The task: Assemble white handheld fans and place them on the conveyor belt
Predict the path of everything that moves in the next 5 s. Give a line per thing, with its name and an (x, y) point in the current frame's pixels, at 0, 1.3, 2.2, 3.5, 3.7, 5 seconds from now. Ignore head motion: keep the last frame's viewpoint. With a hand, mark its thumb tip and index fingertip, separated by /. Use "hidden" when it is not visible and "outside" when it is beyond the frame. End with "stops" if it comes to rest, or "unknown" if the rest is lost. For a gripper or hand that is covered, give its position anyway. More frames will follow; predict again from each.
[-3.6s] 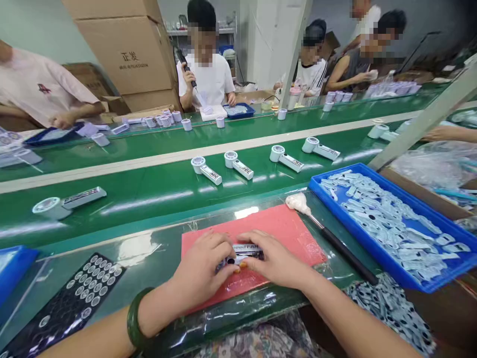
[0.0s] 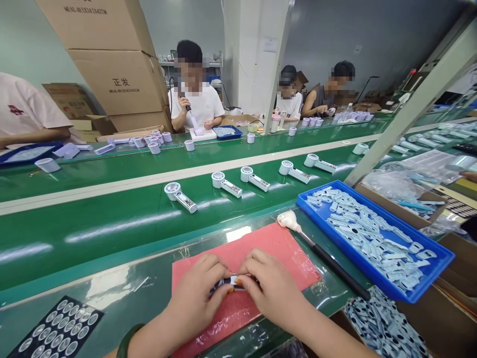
white handheld fan: (222, 283) (237, 302) (173, 212) (175, 208) stops
white handheld fan: (255, 179) (255, 179) (255, 179) (238, 265) (239, 263) (239, 256)
small white cover plate with black oval: (231, 281) (240, 304) (170, 212) (175, 209) stops
left hand: (228, 281)/(232, 284) (230, 306)/(236, 296) (161, 208)/(170, 208) (236, 268)/(245, 251) (238, 267)/(245, 249) (243, 268)/(246, 248)
right hand: (242, 276)/(241, 282) (245, 307)/(232, 283) (279, 217)/(272, 206) (248, 276)/(243, 264) (248, 276)/(244, 263) (251, 270)/(245, 257)

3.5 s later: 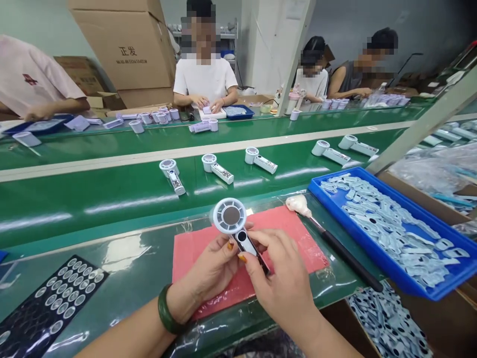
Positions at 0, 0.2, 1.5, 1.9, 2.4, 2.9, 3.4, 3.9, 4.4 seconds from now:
white handheld fan: (239, 234) (241, 233) (241, 226) (246, 226) (249, 229) (251, 227) (256, 228) stops
left hand: (238, 243)/(248, 228) (240, 242)/(248, 226) (245, 244)/(249, 225) (246, 244)/(249, 226) stops

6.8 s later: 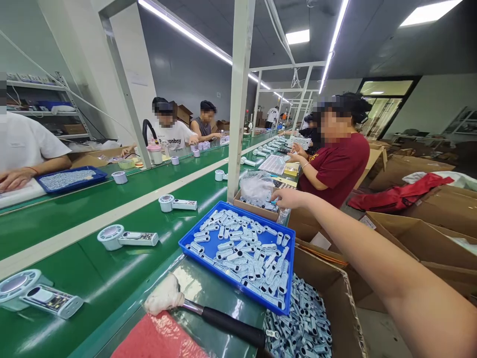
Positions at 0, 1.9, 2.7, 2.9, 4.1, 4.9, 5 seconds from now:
right hand: (274, 204)/(273, 200) (242, 206)/(248, 204) unknown

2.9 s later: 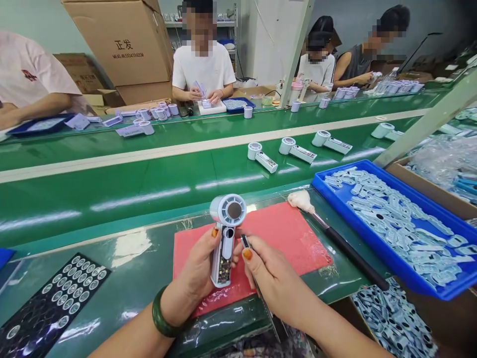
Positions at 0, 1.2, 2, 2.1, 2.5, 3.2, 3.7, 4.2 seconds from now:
white handheld fan: (225, 236) (229, 232) (229, 230) (231, 231) (236, 236) (229, 234) (232, 235) (228, 233)
slim dark metal hand tool: (263, 288) (262, 273) (261, 269) (263, 270) (270, 267) (272, 265) (264, 268) (278, 274)
left hand: (221, 230)/(236, 235) (227, 232)/(234, 236) (232, 234)/(232, 227) (232, 235)/(234, 233) (236, 239)/(239, 241) (225, 227)/(240, 230) (231, 236)/(234, 232) (221, 223)/(242, 227)
right hand: (244, 247)/(239, 262) (243, 247)/(247, 260) (244, 244)/(249, 255) (244, 245)/(250, 257) (248, 252)/(246, 262) (249, 250)/(249, 247) (242, 242)/(243, 242) (253, 255)/(258, 260)

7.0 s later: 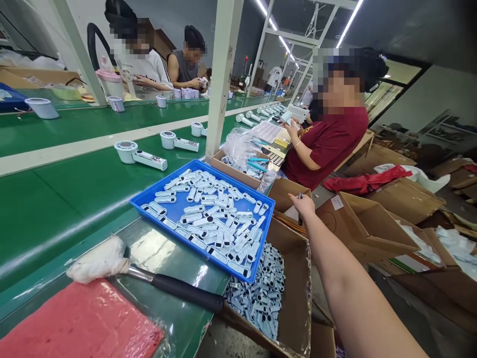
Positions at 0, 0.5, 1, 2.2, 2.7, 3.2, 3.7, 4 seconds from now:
slim dark metal hand tool: (301, 199) (233, 161) outside hidden hidden hidden hidden hidden
right hand: (291, 194)/(294, 199) (222, 166)/(227, 162) outside unknown

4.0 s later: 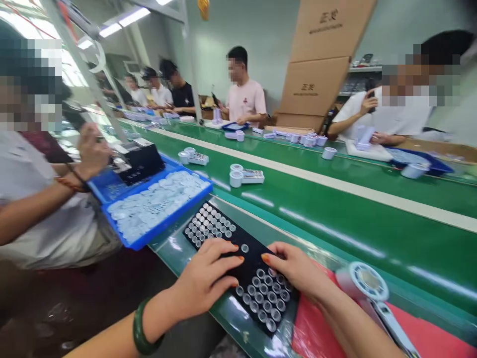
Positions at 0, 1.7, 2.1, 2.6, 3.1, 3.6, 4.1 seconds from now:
black sheet of oval stickers: (240, 263) (231, 251) (221, 242) stops
small oval sticker: hidden (253, 254) (257, 233) (404, 305) stops
left hand: (235, 282)/(247, 264) (251, 259)/(253, 260) (259, 237)/(260, 237) (391, 298)/(399, 308) (391, 296)/(396, 306) (389, 296)/(394, 307) (394, 300)/(399, 309)

